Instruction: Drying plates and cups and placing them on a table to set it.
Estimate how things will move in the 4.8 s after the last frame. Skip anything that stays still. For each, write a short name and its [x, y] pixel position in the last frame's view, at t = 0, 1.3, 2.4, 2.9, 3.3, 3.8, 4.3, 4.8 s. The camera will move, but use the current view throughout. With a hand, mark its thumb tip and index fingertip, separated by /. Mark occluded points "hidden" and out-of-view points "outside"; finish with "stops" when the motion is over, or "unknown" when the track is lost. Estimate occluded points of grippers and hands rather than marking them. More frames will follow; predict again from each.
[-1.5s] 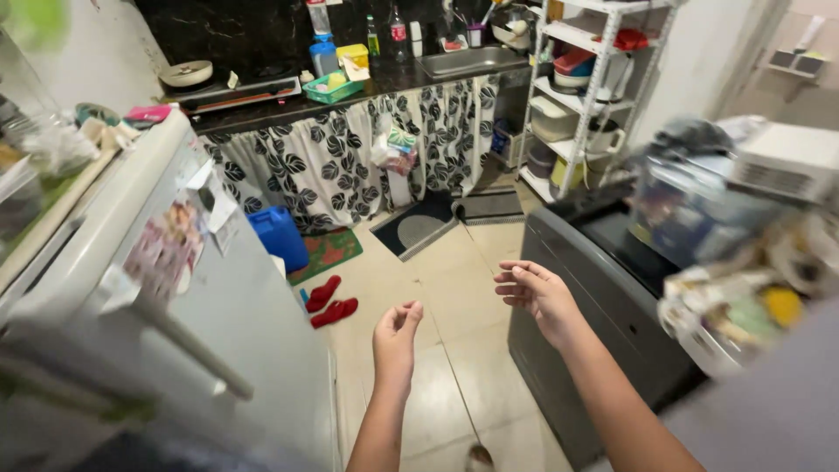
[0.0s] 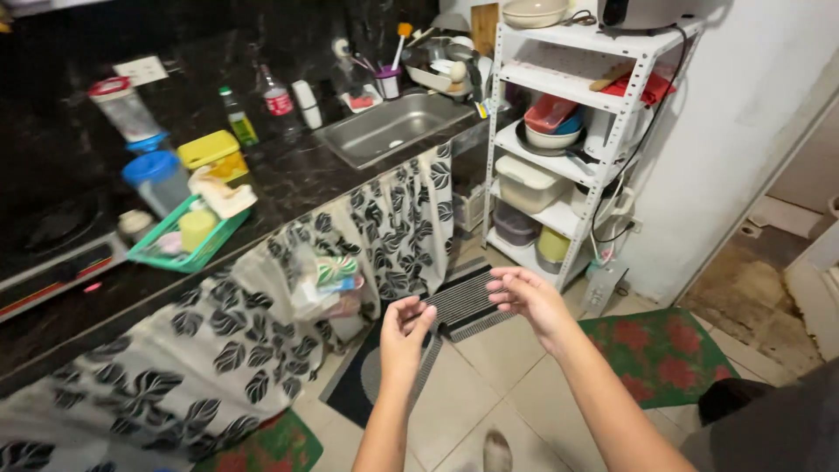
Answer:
metal spoon: hidden hidden hidden hidden [484, 61] [476, 36] [465, 13] [441, 50]
left hand: [429, 310]/[417, 300] [388, 142]/[388, 145] [440, 72]/[443, 71] [449, 59]/[450, 58] [447, 59]/[447, 57] [460, 51]/[463, 50] [469, 25]/[477, 33] [445, 57]/[453, 62]
right hand: [507, 277]/[493, 274] [437, 118]/[430, 120] [470, 65]/[469, 66] [482, 55]/[483, 55] [483, 62]/[486, 58] [482, 22]/[483, 19] outside [482, 72]/[484, 69]

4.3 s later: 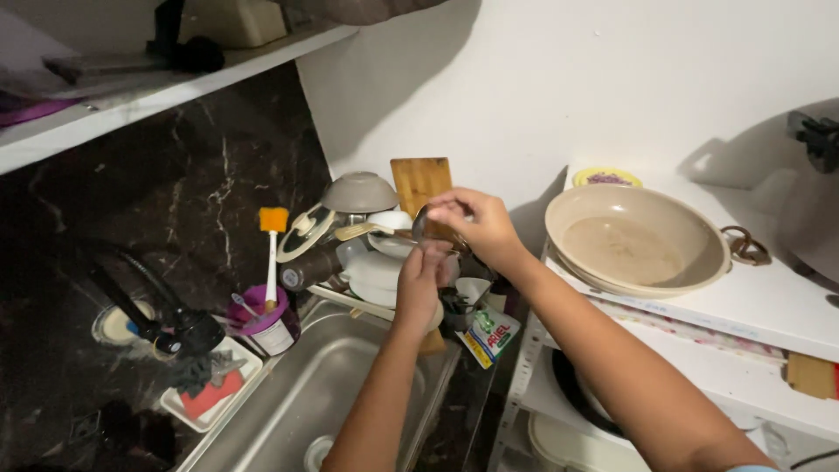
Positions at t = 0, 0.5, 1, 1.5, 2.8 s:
metal spoon: [421, 233] [377, 297] [368, 310] [379, 297] [364, 317]
metal spoon: hidden hidden hidden [455, 259] [382, 312]
left hand: [430, 248]/[446, 255] [391, 313]/[410, 315] [385, 327]/[404, 327] [394, 314]/[411, 307] [381, 335]/[398, 337]
right hand: [436, 216]/[433, 208] [456, 296]/[456, 288] [459, 301]/[459, 293] [456, 273]/[454, 266] [474, 314]/[472, 311]

